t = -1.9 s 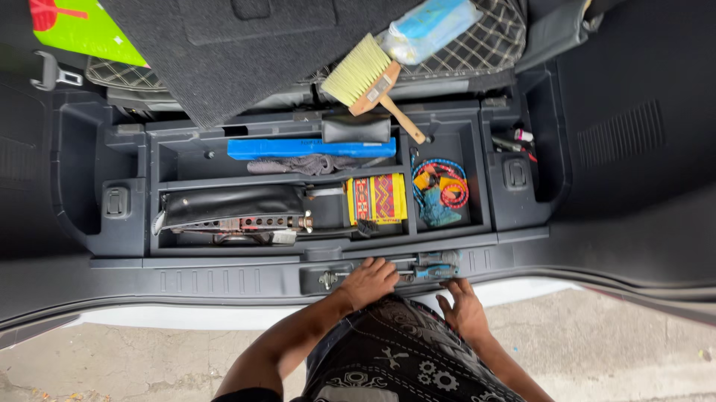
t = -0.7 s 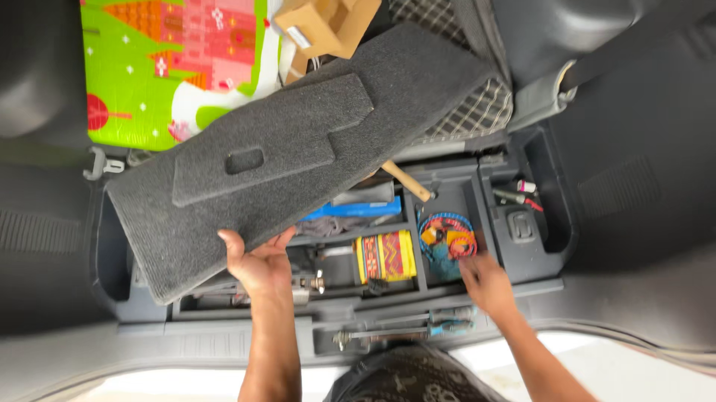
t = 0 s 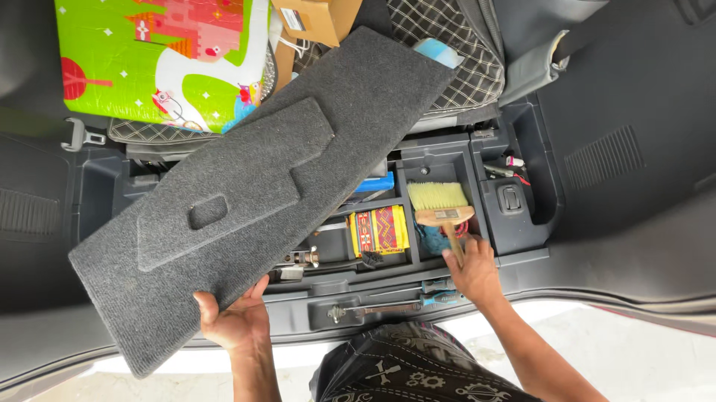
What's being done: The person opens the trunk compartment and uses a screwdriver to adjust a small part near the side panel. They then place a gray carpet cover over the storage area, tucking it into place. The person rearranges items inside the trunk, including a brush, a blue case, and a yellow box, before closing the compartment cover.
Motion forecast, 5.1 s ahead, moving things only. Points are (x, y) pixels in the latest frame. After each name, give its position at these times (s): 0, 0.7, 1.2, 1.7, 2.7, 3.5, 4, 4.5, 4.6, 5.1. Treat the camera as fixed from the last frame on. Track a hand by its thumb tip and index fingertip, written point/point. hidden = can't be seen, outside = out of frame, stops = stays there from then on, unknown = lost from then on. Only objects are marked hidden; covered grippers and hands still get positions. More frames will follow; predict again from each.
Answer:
large gray carpet cover: (266, 195) (341, 275) (344, 268) (343, 263) (359, 276) (339, 282) (314, 229) (316, 223) stops
small gray carpet panel with cutout: (237, 184) (296, 265) (303, 255) (304, 253) (313, 277) (304, 269) (277, 211) stops
wooden brush with yellow bristles: (443, 214) hidden hidden hidden (435, 182) stops
gray leather pouch: (378, 170) (378, 170) (341, 167) (346, 173) (249, 186) (216, 208) hidden hidden hidden hidden
plastic pack of blue face masks: (439, 53) (439, 53) (439, 53) (439, 53) (439, 53) (439, 53) (439, 53) (439, 53) (421, 71) (431, 80)
left hand: (193, 293)/(213, 259) (223, 348)/(229, 328) (225, 334)/(241, 319) (237, 328)/(252, 313) (246, 350)/(259, 331) (239, 341)/(246, 326) (221, 291)/(238, 300) (208, 265)/(184, 265) (210, 264)/(184, 263) (209, 270)/(186, 274)
right hand: (448, 252)/(465, 237) (443, 301)/(435, 314) (353, 179)/(354, 137) (294, 193)/(298, 155) (248, 203)/(224, 167) (498, 238)/(526, 233) (486, 184)/(496, 185) (406, 102)/(410, 92) (388, 77)/(391, 63) (385, 99)/(386, 73)

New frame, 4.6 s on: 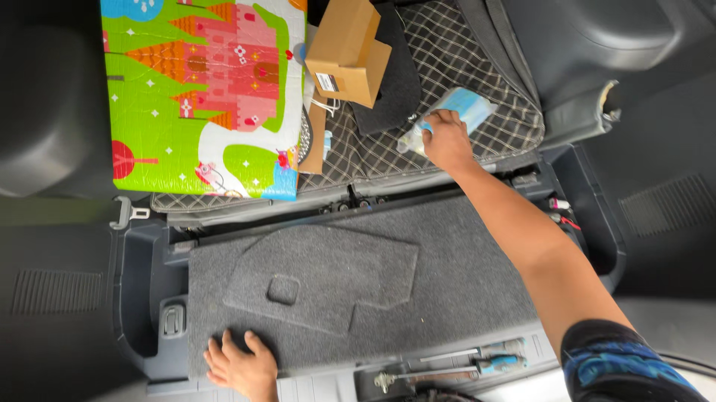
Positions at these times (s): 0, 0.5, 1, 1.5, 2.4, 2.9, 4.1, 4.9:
large gray carpet cover: (364, 288) (364, 288) (364, 288) (373, 293) (383, 299) (382, 277) (364, 269) (357, 269)
small gray carpet panel with cutout: (322, 275) (322, 275) (322, 275) (330, 282) (338, 287) (330, 277) (314, 271) (306, 273)
small metal screw: hidden hidden (501, 272) (570, 343) (567, 344) hidden hidden hidden
left hand: (250, 330)/(224, 330) (249, 336)/(226, 341) (244, 327)/(222, 329) (484, 344)/(489, 305) (541, 299)/(547, 271) (522, 290)/(523, 277) (528, 291)/(532, 286) (530, 312)/(534, 308)
right hand: (422, 130)/(424, 117) (416, 147)/(414, 122) (531, 260)/(498, 254) (617, 336)/(564, 320) (583, 322)/(551, 323) (567, 327)/(552, 316) (494, 288)/(493, 272) (572, 295)/(569, 286)

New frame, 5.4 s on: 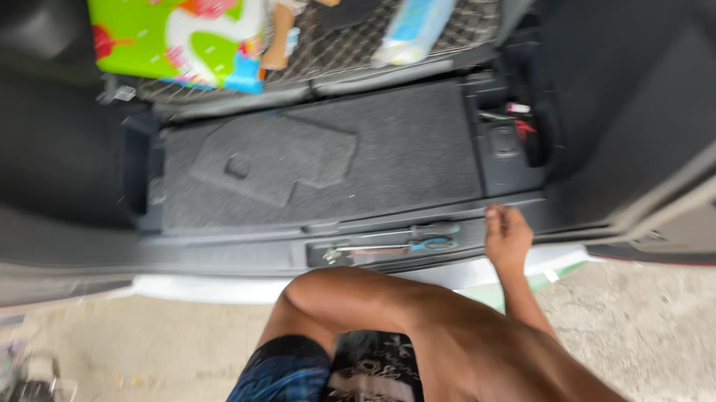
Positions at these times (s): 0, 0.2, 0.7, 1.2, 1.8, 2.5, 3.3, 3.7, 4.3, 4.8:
large gray carpet cover: (324, 159) (324, 159) (324, 159) (318, 166) (322, 168) (308, 132) stops
small gray carpet panel with cutout: (275, 156) (275, 156) (275, 156) (281, 158) (285, 161) (273, 124) (270, 120) (277, 120) stops
teal cloth: (426, 189) (426, 189) (426, 189) (426, 189) (426, 189) (426, 189) (453, 162) (461, 151) stops
left hand: (551, 396)/(582, 382) (481, 373)/(507, 355) (302, 307)/(322, 287) (202, 208)/(179, 217) (208, 203)/(177, 201) (237, 177)/(270, 131) (228, 172)/(264, 123) (229, 173)/(264, 125) stops
right hand: (493, 210)/(492, 211) (452, 182)/(453, 177) (428, 197)/(432, 193) (467, 173)/(501, 170) (478, 164)/(506, 163) (449, 170)/(456, 162) (436, 178)/(447, 169) (425, 172)/(444, 161) (427, 167)/(443, 168) (437, 181)/(452, 178)

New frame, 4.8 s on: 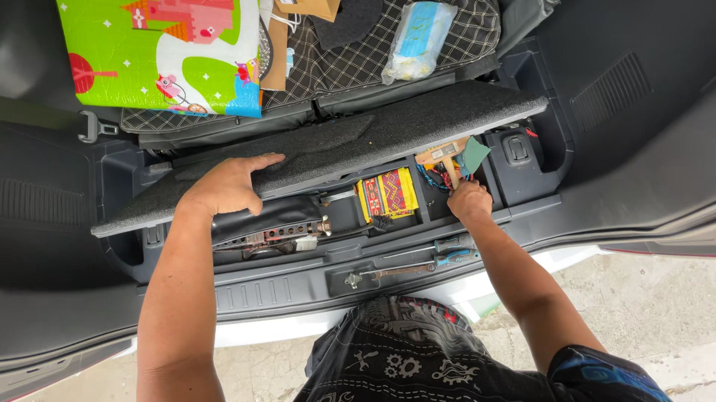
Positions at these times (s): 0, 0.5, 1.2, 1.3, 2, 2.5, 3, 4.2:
large gray carpet cover: (327, 154) (334, 154) (338, 173) (337, 183) (331, 193) (335, 192) (329, 231) (336, 194)
small gray carpet panel with cutout: (291, 143) (286, 149) (287, 165) (292, 179) (296, 185) (299, 187) (292, 218) (299, 193)
wooden brush with yellow bristles: (442, 152) (440, 158) (460, 203) (460, 203) (460, 203) (460, 203) (460, 203) hidden
left hand: (252, 211)/(284, 157) (254, 219)/(286, 163) (286, 249)/(303, 198) (308, 266)/(313, 216) (241, 219)/(211, 216) (206, 215)/(172, 230) (177, 217)/(148, 246) (183, 247)/(183, 272)
right hand: (449, 190)/(462, 186) (443, 193)/(445, 180) (396, 251)/(393, 241) (417, 262)/(414, 254) (466, 169)/(495, 149) (482, 181)/(522, 177) (499, 229)/(517, 248) (498, 165)/(512, 184)

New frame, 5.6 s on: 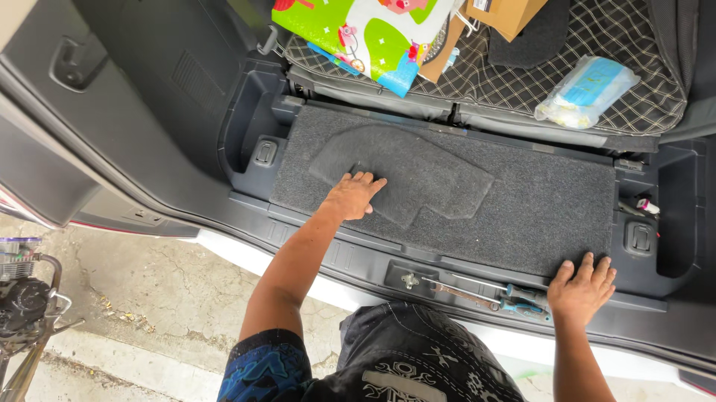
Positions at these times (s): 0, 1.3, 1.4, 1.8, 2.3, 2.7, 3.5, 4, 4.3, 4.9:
small gray carpet panel with cutout: (401, 174) (254, 120) (254, 120) (258, 122) (257, 132) stops
small dark carpet panel with cutout: (533, 40) (533, 40) (533, 40) (533, 40) (533, 40) (530, 27) (511, 142) (495, 216) (522, 233) (670, 219)
left hand: (369, 209)/(383, 181) (290, 137)/(282, 132) (288, 142)/(283, 137) (295, 124)/(266, 115) (303, 100)/(263, 87) (296, 95)/(264, 84) (295, 103)/(272, 90) (438, 217)/(425, 188) (497, 247)/(494, 222) (499, 246)/(502, 219)
right hand: (568, 257)/(593, 248) (569, 258)/(598, 249) (568, 257)/(597, 249) (570, 257)/(600, 250) (476, 199)/(506, 183) (507, 78)/(519, 44) (518, 226)/(511, 195) (520, 264)/(560, 261) (543, 276)/(535, 274) (693, 266)/(689, 271)

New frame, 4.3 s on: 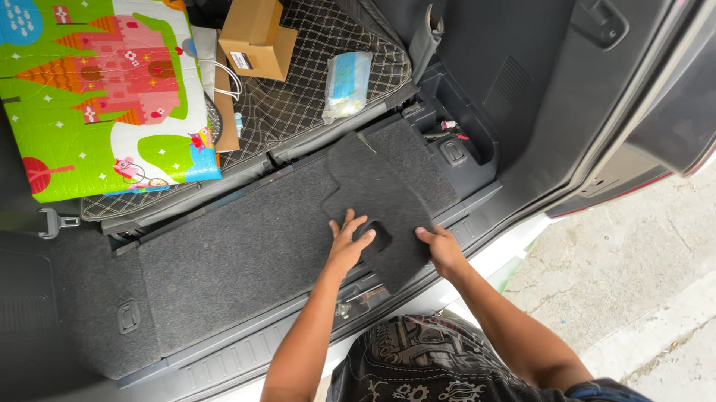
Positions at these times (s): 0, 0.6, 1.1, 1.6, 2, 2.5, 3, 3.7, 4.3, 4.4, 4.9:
small dark carpet panel with cutout: (378, 210) (451, 130) (453, 135) (451, 127) (451, 128) (456, 132) (460, 136) (458, 131) (457, 128) (458, 127) (453, 135)
right hand: (418, 227)/(417, 228) (487, 148)/(492, 152) (496, 163)/(505, 156) (451, 149)/(467, 133) (454, 140)/(459, 120) (419, 120)/(427, 101) (408, 100)/(415, 92) (396, 87)/(396, 94) (385, 90)/(396, 101) (385, 92)/(393, 103) (414, 150)/(421, 132)

